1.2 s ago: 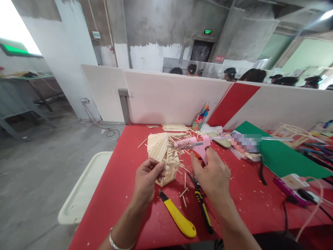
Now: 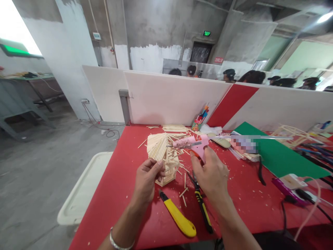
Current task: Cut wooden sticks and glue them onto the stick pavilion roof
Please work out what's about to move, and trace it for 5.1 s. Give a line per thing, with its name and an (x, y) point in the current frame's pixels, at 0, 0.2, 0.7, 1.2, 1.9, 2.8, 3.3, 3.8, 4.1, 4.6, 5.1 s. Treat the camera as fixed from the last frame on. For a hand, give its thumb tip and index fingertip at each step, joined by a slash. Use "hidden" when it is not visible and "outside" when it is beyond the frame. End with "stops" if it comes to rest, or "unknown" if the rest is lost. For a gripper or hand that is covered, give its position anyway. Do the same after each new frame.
pink hot glue gun: (196, 144) (196, 144) (196, 145) (197, 145) (197, 146) (197, 147) (235, 176) (225, 178) (229, 183) stops
thin wooden stick: hidden hidden hidden hidden hidden hidden hidden hidden hidden (206, 153) (242, 213)
left hand: (165, 161)/(161, 167) (164, 161)/(161, 167) (164, 161)/(161, 167) (164, 161)/(161, 167) (165, 162)/(161, 167) (163, 166)/(160, 169) (183, 190)/(181, 195) (199, 180)/(198, 182) (195, 179)/(195, 184) (201, 187)/(200, 200) (224, 214)/(233, 219)
right hand: (196, 154)/(200, 153) (196, 154)/(200, 152) (196, 156)/(200, 156) (194, 156)/(200, 156) (194, 156)/(200, 159) (190, 156)/(200, 157) (236, 184)/(237, 181) (229, 174)/(227, 175) (185, 148)/(187, 145) (224, 158)/(224, 163) (252, 208)/(244, 215)

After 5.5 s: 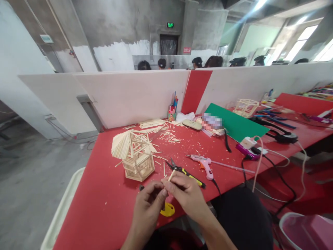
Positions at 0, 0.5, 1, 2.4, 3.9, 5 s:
thin wooden stick: (171, 177) (166, 175) (141, 168) (162, 151) stops
thin wooden stick: hidden hidden hidden (171, 126) (129, 158) (127, 156)
left hand: (168, 188)/(167, 191) (161, 184)/(161, 186) (137, 173)/(141, 176) (165, 163)/(165, 157) (127, 165)/(129, 171) (126, 163)/(129, 168)
right hand: (167, 181)/(168, 193) (161, 173)/(165, 185) (145, 169)/(141, 168) (171, 127)/(172, 125) (135, 158)/(130, 150) (132, 154)/(129, 149)

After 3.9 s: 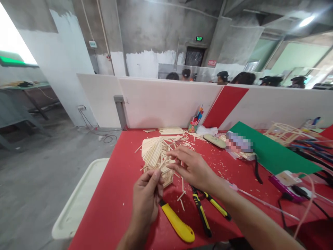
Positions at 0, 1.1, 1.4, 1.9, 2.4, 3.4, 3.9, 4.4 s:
yellow and black cutting pliers: (199, 198) (199, 198) (199, 198) (199, 198) (199, 198) (199, 198) (209, 210) (203, 201)
thin wooden stick: (163, 164) (159, 161) (159, 161) (159, 161) (163, 170) (194, 187) (193, 185) (191, 188)
left hand: (162, 171)/(161, 176) (160, 168)/(159, 173) (160, 168)/(158, 172) (157, 168)/(159, 170) (161, 178)/(162, 179) (199, 190)/(194, 189) (194, 184)/(192, 185) (193, 185)/(192, 190)
right hand: (170, 166)/(165, 156) (165, 160)/(160, 154) (165, 161)/(161, 154) (165, 161)/(161, 154) (170, 169)/(165, 156) (212, 222)/(212, 192) outside/(201, 225) (218, 232)/(207, 193)

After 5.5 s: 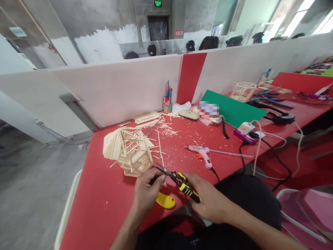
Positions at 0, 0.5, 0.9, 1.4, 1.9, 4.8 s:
yellow and black cutting pliers: (181, 182) (182, 183) (181, 186) (179, 192) (177, 190) (176, 173)
thin wooden stick: (163, 176) (164, 176) (166, 175) (167, 174) (166, 172) (161, 164)
left hand: (165, 175)/(166, 181) (165, 176)/(167, 183) (167, 175)/(167, 182) (168, 175)/(171, 178) (167, 174)/(170, 178) (163, 166)/(165, 171)

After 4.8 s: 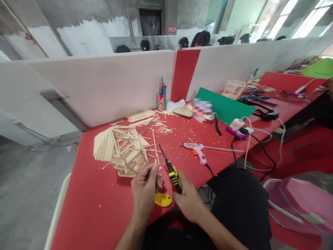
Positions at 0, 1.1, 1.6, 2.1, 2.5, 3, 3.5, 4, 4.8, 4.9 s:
pink hot glue gun: (197, 149) (189, 142) (137, 139) (122, 144) (126, 144) (122, 145) stops
yellow and black cutting pliers: (172, 172) (144, 186) stops
thin wooden stick: (157, 164) (115, 162) (113, 153) (113, 155) (111, 154) stops
left hand: (158, 166)/(161, 170) (118, 173)/(122, 175) (115, 162)/(115, 171) (113, 161)/(113, 171) (112, 160)/(109, 173) (108, 161)/(107, 173) stops
right hand: (176, 192)/(170, 179) (194, 150)/(195, 144) (157, 148)/(160, 144) (147, 151)/(147, 148) (149, 153)/(149, 145) (146, 154)/(147, 148) stops

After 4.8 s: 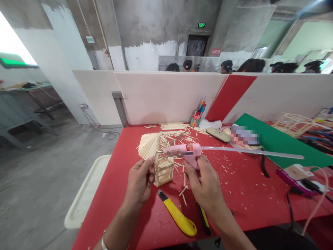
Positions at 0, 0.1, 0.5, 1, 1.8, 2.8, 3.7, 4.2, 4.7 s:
thin wooden stick: (157, 153) (157, 153) (156, 154) (156, 154) (156, 154) (162, 168) (163, 168) (162, 168) (161, 161)
left hand: (154, 157)/(151, 169) (154, 157)/(151, 169) (154, 158)/(151, 168) (152, 159)/(152, 167) (154, 159)/(151, 168) (153, 165)/(152, 174) (154, 165)/(154, 171) stops
right hand: (189, 164)/(188, 162) (190, 164)/(188, 161) (188, 165)/(187, 159) (188, 164)/(188, 163) (187, 165)/(191, 165) (183, 167)/(188, 166) (186, 164)/(191, 169) (187, 162)/(191, 167) (188, 161)/(192, 166)

